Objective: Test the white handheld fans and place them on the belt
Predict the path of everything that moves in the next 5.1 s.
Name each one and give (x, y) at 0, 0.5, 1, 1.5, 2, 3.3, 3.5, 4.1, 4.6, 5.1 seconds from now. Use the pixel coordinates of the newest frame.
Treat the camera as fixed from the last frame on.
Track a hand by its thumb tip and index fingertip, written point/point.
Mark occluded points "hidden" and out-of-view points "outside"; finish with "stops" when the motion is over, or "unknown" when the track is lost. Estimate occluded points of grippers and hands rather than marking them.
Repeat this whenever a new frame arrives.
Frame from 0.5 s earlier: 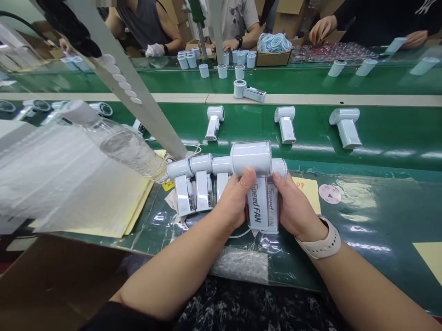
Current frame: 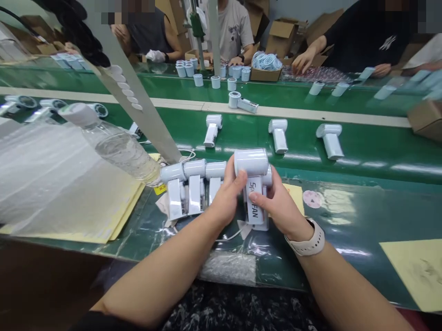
white handheld fan: (253, 181) outside outside stops
white handheld fan: (363, 195) outside outside outside hidden hidden hidden hidden hidden hidden
white handheld fan: (331, 140) (331, 140) (357, 123) (295, 131) (219, 183) (223, 151) (220, 154) (223, 150) (246, 167) (280, 158)
white handheld fan: (279, 134) (279, 134) (279, 134) (277, 142) (222, 169) (200, 161) (199, 162) (201, 164) (231, 176) (225, 159)
white charging cable: (233, 235) (233, 235) (233, 235) (233, 235) (233, 235) (232, 256) (235, 261) (236, 251) (239, 242) (243, 237)
left hand: (243, 168)/(241, 152) (247, 163)/(246, 158) (248, 168)/(249, 161) (250, 174)/(248, 168) (210, 150)/(236, 164) (177, 155)/(216, 168) (174, 149)/(212, 165) (175, 160)/(218, 171) (236, 183)/(242, 173) (243, 184)/(239, 157)

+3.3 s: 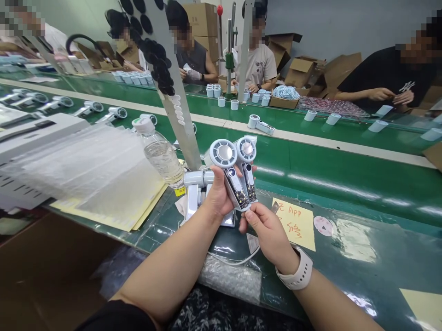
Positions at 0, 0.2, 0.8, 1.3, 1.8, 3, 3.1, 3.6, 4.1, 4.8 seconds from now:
white handheld fan: (247, 165) (244, 168) (250, 164) (271, 182) (297, 178) (290, 185) (296, 184) (297, 184) (296, 182) (288, 189)
white handheld fan: (229, 171) (225, 172) (229, 173) (253, 188) (249, 173) (249, 172) (251, 174) (251, 173) (253, 175) (256, 181)
white charging cable: (247, 259) (249, 264) (249, 256) (253, 244) (255, 242) (253, 243) (255, 243) (256, 242) (255, 242) (253, 243)
left hand: (215, 164)/(239, 179) (211, 159)/(236, 176) (214, 168)/(241, 182) (258, 194)/(262, 187) (262, 196)/(259, 172) (262, 185)/(258, 174) (263, 186)/(261, 174) (262, 186)/(261, 175) (263, 186)/(260, 176) (254, 179)/(249, 177)
right hand: (244, 209)/(243, 222) (246, 212)/(245, 225) (253, 201)/(251, 220) (269, 195)/(261, 185) (283, 190)/(279, 183) (280, 192)/(276, 189) (282, 192)/(277, 190) (283, 190)/(280, 188) (282, 188)/(279, 189) (293, 180)/(276, 181)

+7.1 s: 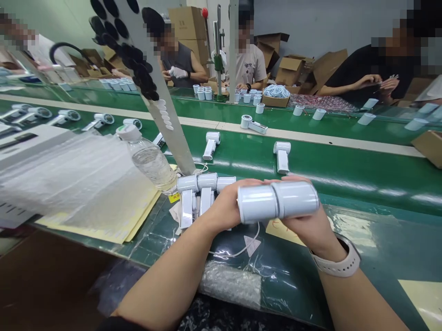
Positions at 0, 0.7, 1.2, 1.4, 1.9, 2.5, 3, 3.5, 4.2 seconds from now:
white handheld fan: (296, 199) (363, 196) (295, 193) (265, 207) (270, 206) (336, 186) outside outside hidden
white handheld fan: (257, 203) (230, 201) (247, 192) (251, 196) (280, 187) (323, 174) outside outside hidden
white handheld fan: (282, 155) (282, 155) (282, 155) (282, 155) (282, 155) (282, 155) (282, 155) (308, 157) (234, 182)
white handheld fan: (225, 186) (225, 186) (225, 186) (225, 186) (225, 186) (225, 186) (240, 209) (241, 210) (221, 182)
left hand: (265, 210)/(266, 191) (254, 198)/(255, 172) (247, 174)/(259, 190) (248, 183)/(258, 184) (279, 215)/(270, 179) (243, 186)/(243, 171) (246, 188)/(246, 176) (250, 206)/(241, 175) (226, 162)/(237, 173)
right hand: (273, 210)/(284, 183) (320, 189)/(314, 182) (282, 184)/(283, 181) (262, 193)/(269, 178) (272, 190)/(270, 180) (309, 185)/(335, 159) outside (300, 177)/(305, 165) (256, 204)/(243, 199)

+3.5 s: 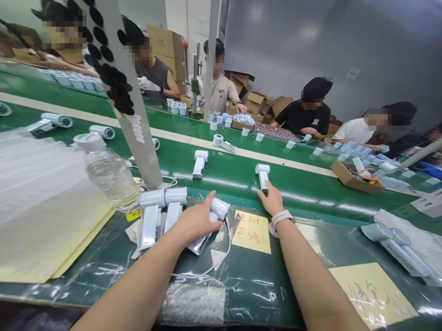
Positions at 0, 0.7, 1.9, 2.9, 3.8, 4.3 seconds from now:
white handheld fan: (262, 177) (202, 196) (209, 186) (206, 184) (209, 187) (242, 194)
white handheld fan: (210, 223) (196, 196) (192, 190) (189, 190) (194, 187) (205, 184)
white charging cable: (220, 261) (220, 261) (211, 275) (213, 273) (222, 260) (217, 261)
left hand: (219, 221)/(212, 192) (198, 178)/(209, 189) (176, 179)/(201, 193) (173, 178)/(199, 193) (189, 181)/(207, 181) (199, 179)/(211, 183)
right hand: (263, 192)/(267, 183) (224, 218)/(213, 214) (207, 225)/(210, 236) (212, 220)/(216, 237) (225, 211)/(219, 218) (235, 212)/(237, 203)

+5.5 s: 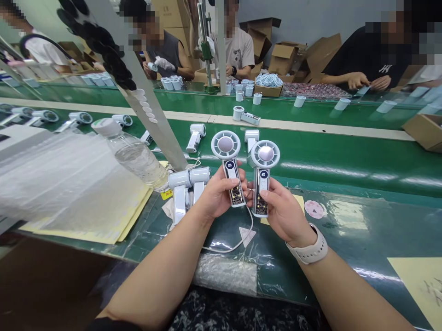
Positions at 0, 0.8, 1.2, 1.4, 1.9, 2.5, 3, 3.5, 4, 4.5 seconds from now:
white handheld fan: (263, 175) (260, 175) (255, 181) (249, 176) (244, 174) (251, 178) (256, 179) stops
white handheld fan: (229, 165) (231, 167) (233, 178) (229, 174) (225, 172) (229, 175) (237, 180) stops
thin metal blade: (262, 203) (262, 203) (262, 203) (262, 203) (269, 205) (265, 195) (270, 185) (267, 185) stops
left hand: (241, 181)/(240, 165) (233, 167)/(239, 167) (223, 169)/(243, 185) (219, 163)/(238, 177) (218, 159)/(235, 173) (219, 166)/(239, 179) (229, 172)/(246, 183) stops
right hand: (258, 188)/(254, 182) (258, 188)/(253, 183) (262, 184)/(256, 172) (268, 198)/(265, 200) (269, 209)/(268, 208) (265, 198)/(267, 203) (265, 186)/(266, 190) stops

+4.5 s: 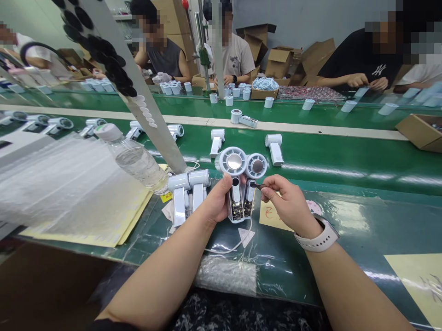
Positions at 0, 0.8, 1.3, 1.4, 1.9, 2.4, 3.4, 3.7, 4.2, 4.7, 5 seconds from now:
white handheld fan: (253, 180) (243, 176) hidden hidden hidden hidden hidden hidden hidden (229, 172) (230, 172)
white handheld fan: (235, 181) (228, 175) (229, 184) (229, 186) (223, 181) (230, 190) (250, 219) (245, 222) (242, 217) (215, 174) (214, 175)
white handheld fan: (275, 148) (275, 148) (275, 148) (275, 148) (275, 148) (275, 148) (275, 148) (275, 148) (275, 148) (296, 144) (251, 140)
white charging cable: (242, 242) (241, 241) (237, 248) (236, 249) (239, 222) hidden hidden hidden hidden (240, 233) (239, 232)
thin metal blade: (260, 186) (270, 198) (248, 194) hidden hidden hidden hidden hidden hidden (257, 209) (257, 209)
left hand: (227, 174)/(243, 184) (223, 162)/(235, 177) unknown
right hand: (264, 189)/(264, 194) (262, 183)/(267, 187) (229, 177)/(239, 180) (206, 169)/(219, 172) (124, 86)/(133, 89) (121, 90)/(131, 99) (230, 169)/(236, 167) (229, 166)/(233, 165) (261, 186)/(262, 185) (293, 155)/(294, 156) (245, 153)/(251, 151)

